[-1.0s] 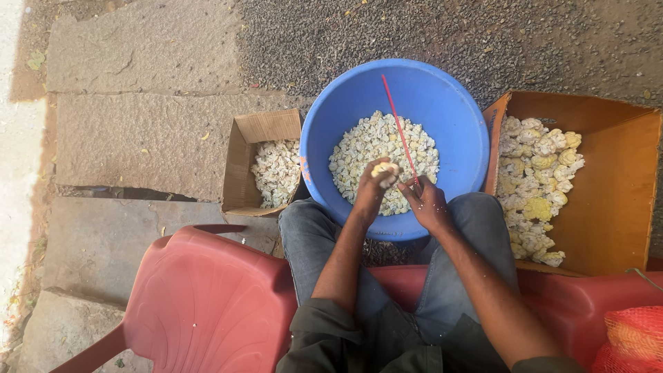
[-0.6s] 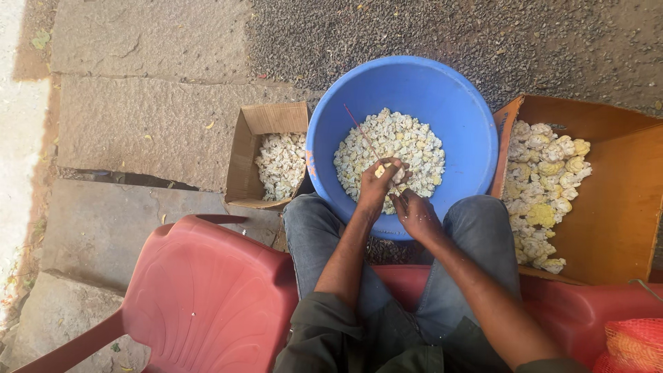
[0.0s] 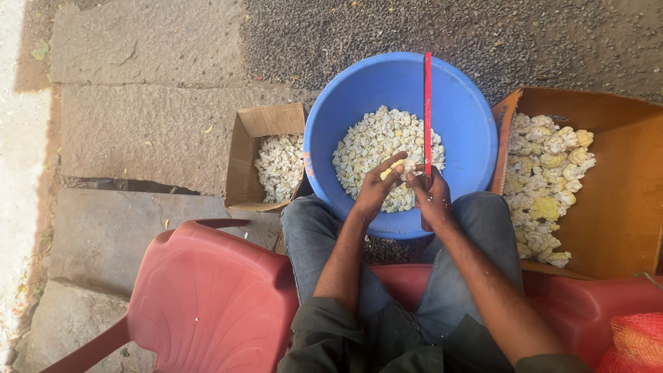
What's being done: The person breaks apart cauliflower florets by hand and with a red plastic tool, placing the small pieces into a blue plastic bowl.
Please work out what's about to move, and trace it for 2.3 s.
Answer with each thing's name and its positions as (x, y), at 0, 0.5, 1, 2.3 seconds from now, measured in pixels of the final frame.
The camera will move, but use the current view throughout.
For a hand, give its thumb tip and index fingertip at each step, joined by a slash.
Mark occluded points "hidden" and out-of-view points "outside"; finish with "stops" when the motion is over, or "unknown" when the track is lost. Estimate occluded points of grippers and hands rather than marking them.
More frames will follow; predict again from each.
red cutting blade: (428, 116) (385, 135) (377, 134) (389, 133)
cauliflower floret: (398, 169) (381, 164) (383, 170) (381, 162)
left hand: (400, 168)/(403, 156) (385, 162)/(386, 152) (398, 170)/(392, 158) (386, 165)/(383, 153)
right hand: (410, 176)/(414, 171) (396, 187)/(402, 190) (395, 189)/(402, 190) (393, 187)/(397, 195)

